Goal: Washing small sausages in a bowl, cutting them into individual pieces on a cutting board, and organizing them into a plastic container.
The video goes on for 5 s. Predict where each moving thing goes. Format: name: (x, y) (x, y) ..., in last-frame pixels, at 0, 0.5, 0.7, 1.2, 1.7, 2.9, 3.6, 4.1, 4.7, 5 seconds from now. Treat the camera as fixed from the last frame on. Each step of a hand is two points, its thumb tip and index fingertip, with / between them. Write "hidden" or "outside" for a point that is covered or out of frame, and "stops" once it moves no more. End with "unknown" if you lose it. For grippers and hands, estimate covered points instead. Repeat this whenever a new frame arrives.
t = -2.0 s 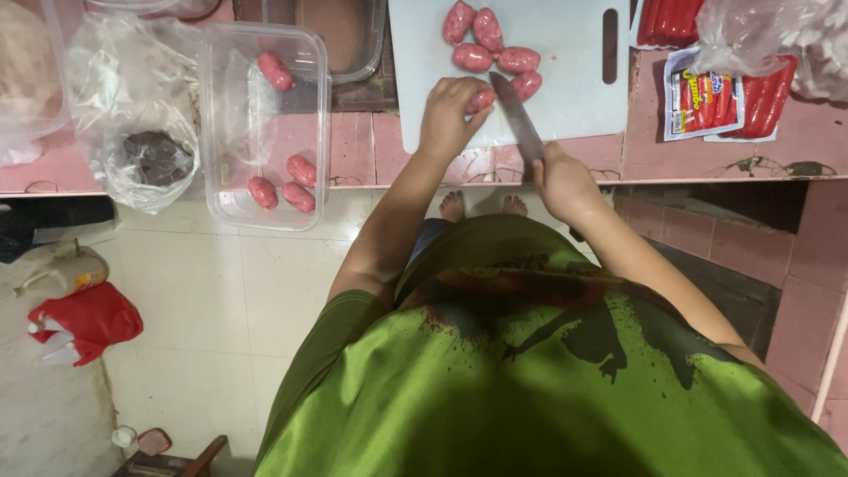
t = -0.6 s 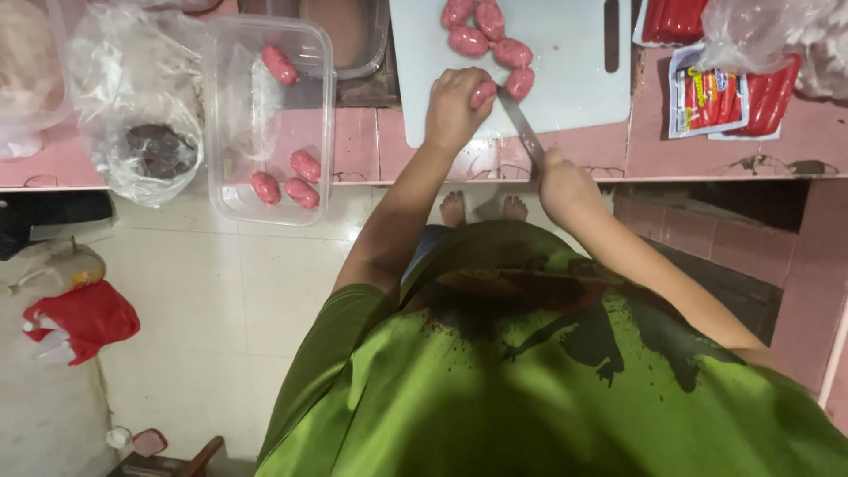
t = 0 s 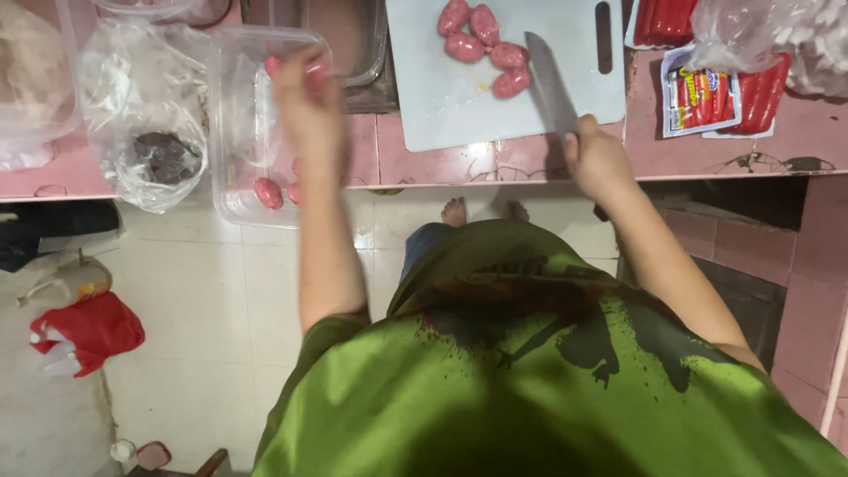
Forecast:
kitchen knife with black handle: (562, 117) (573, 115) (570, 124) (498, 128) (475, 111) (551, 115) (580, 102) (605, 113) (607, 105) (595, 79)
small pink sausage: (315, 69) (268, 174) stops
small pink sausage: (511, 83) (511, 84) (511, 84) (454, 111) (453, 110) (277, 148) stops
small pink sausage: (485, 25) (485, 25) (485, 25) (485, 25) (485, 25) (485, 25) (485, 25) (506, 4) outside outside
string of linked pink sausages: (465, 48) (465, 48) (465, 48) (465, 48) (465, 48) (465, 48) (466, 46) (471, 46) (533, 41) outside
left hand: (327, 76)/(324, 50) (532, 101)/(528, 68) (515, 85)/(521, 68) (467, 119)/(459, 107) (462, 117)/(457, 110) (379, 84)/(363, 56) (458, 74)/(477, 38) outside outside outside
right hand: (569, 134)/(575, 139) (583, 135)/(591, 139) (581, 144)/(587, 150) (511, 145)/(520, 147) (501, 160)/(493, 136) (565, 136)/(571, 142) (588, 122)/(595, 131) (611, 136)/(615, 138) (614, 128)/(617, 129) (595, 101)/(609, 89)

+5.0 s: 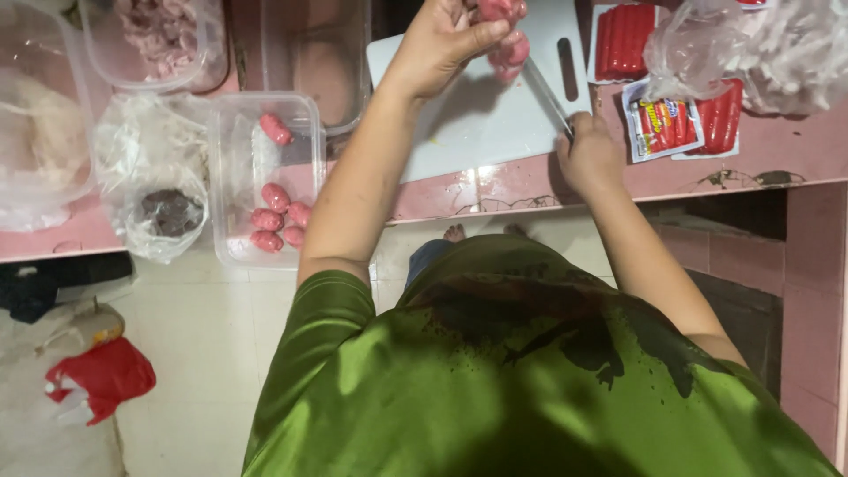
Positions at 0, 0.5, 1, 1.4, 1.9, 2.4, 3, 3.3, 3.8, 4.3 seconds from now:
kitchen knife with black handle: (559, 117) (491, 106) (488, 114) stops
small pink sausage: (500, 9) (398, 121) (403, 132) (404, 138) (405, 139) (408, 141) (420, 137) (415, 136) (423, 134) (422, 137)
string of linked pink sausages: (509, 56) (461, 91) (458, 84) stops
left hand: (506, 28)/(506, 11) (412, 128)/(394, 107) (397, 141)/(390, 114) (392, 138)/(385, 115) (408, 142)/(399, 117) (397, 136)/(378, 105) (411, 143)/(385, 106) (404, 140)/(387, 104) (416, 143)/(399, 107) (413, 147)/(405, 109)
right hand: (563, 135)/(574, 123) (504, 139)/(500, 119) (438, 142)/(433, 119) (407, 146)/(394, 126) (410, 149)/(400, 130) (407, 147)/(401, 130) (415, 140)/(416, 130) (418, 143)/(412, 124) (427, 137)/(424, 126) (424, 137)/(423, 126)

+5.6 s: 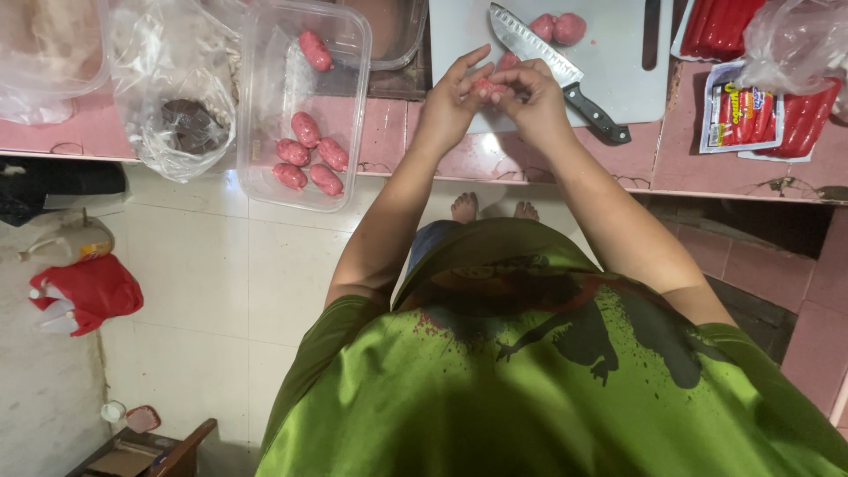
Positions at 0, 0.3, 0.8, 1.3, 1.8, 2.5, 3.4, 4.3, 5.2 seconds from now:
small pink sausage: (488, 87) (492, 88) (488, 86) (486, 89) (494, 90) (498, 88) (498, 88) (510, 79) (507, 75)
left hand: (487, 88)/(487, 49) (486, 89)/(486, 44) (485, 87)/(484, 46) (482, 87)/(471, 35) (497, 95)/(482, 33) (489, 94)/(492, 38) (491, 93)/(493, 38) (507, 95)/(503, 77) (506, 79)/(512, 55)
right hand: (489, 92)/(489, 81) (497, 94)/(495, 78) (492, 92)/(494, 77) (487, 91)/(490, 78) (492, 91)/(502, 87) (501, 90)/(500, 82) (502, 91)/(507, 84) (520, 82)/(525, 82) (506, 84)/(513, 82)

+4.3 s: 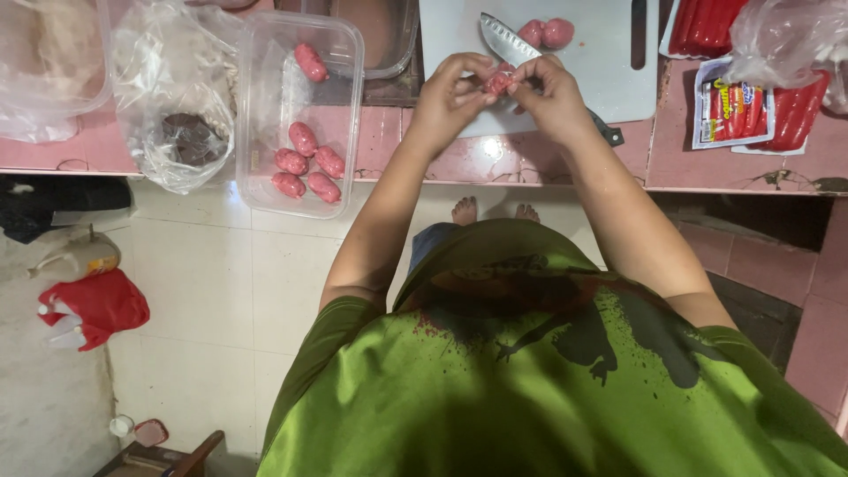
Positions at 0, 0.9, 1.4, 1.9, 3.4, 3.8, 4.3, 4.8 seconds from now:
kitchen knife with black handle: (549, 77) (549, 77) (549, 77) (549, 77) (525, 112) (513, 110) (498, 114) (495, 113)
small pink sausage: (498, 82) (496, 79) (491, 79) (480, 81) (457, 101) (460, 96) (469, 95) (468, 95)
left hand: (495, 98)/(491, 80) (494, 83)/(500, 59) (490, 81)/(493, 51) (488, 90)/(491, 58) (444, 114)/(439, 83) (442, 104)/(448, 91) (475, 100)/(475, 82) (473, 94)/(472, 84)
right hand: (508, 85)/(514, 85) (495, 88)/(502, 85) (492, 87)/(501, 85) (494, 74)/(489, 73) (537, 119)/(530, 133) (527, 117)/(523, 131) (505, 130)/(511, 134) (514, 145)/(508, 140)

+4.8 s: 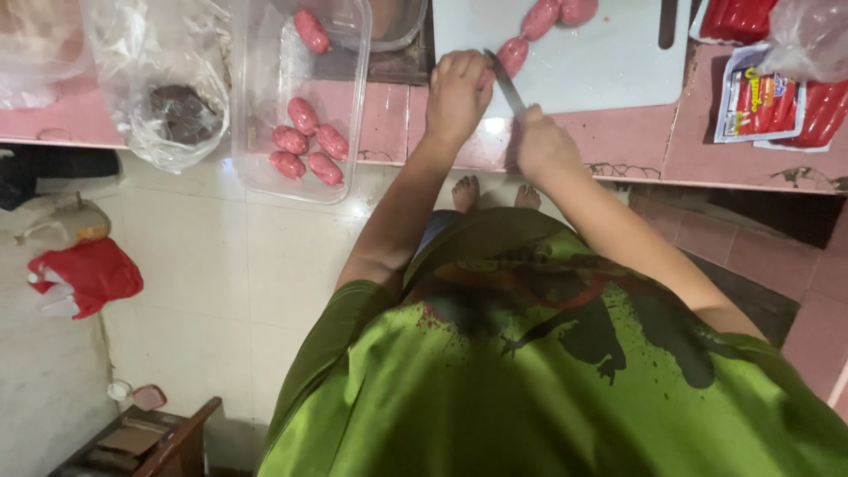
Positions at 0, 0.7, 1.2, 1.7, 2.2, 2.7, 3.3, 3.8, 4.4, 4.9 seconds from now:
kitchen knife with black handle: (517, 106) (516, 109) (580, 90) (603, 90) (616, 59) (616, 59) hidden hidden hidden hidden
small pink sausage: (484, 78) (484, 77) (470, 82) (468, 78) (466, 71) (491, 60) (528, 44) stops
string of linked pink sausages: (539, 19) (539, 19) (539, 19) (539, 19) (539, 19) outside outside outside outside outside
left hand: (488, 78)/(488, 66) (490, 78)/(488, 68) (438, 65)/(443, 36) (455, 93)/(458, 63) (467, 77)/(472, 64) (514, 24)/(519, 3) outside outside outside outside
right hand: (531, 138)/(524, 131) (531, 130)/(525, 133) (584, 103)/(591, 102) (590, 97)/(622, 58) (461, 83)/(459, 52) (507, 52)/(498, 7) (524, 12)/outside (519, 30)/outside (533, 21)/outside (536, 2)/outside

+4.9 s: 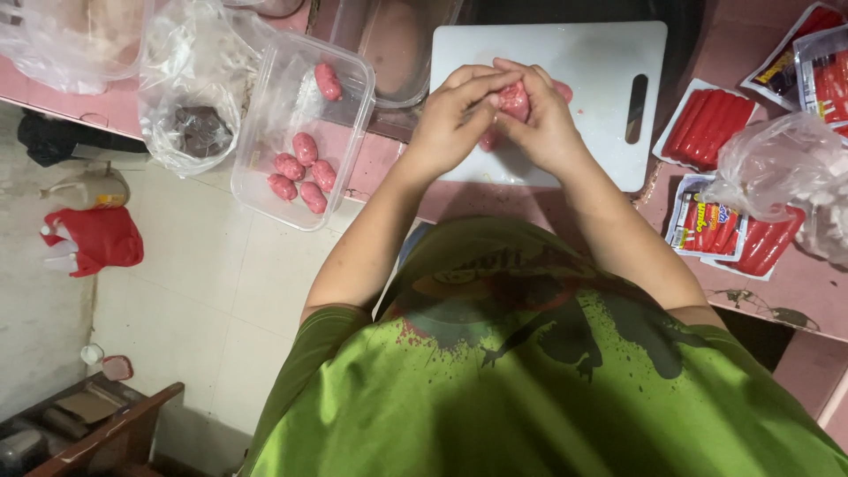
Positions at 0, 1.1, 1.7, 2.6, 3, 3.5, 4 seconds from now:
left hand: (493, 106)/(515, 76) (503, 111)/(497, 91) (501, 102)/(505, 97) (504, 108)/(501, 89) (489, 120)/(511, 97) (497, 111)/(509, 103) (506, 109)/(511, 90)
right hand: (491, 110)/(498, 62) (487, 115)/(493, 78) (500, 117)/(486, 76) (480, 122)/(482, 79) (481, 127)/(492, 63) (484, 123)/(494, 58) (506, 113)/(501, 56)

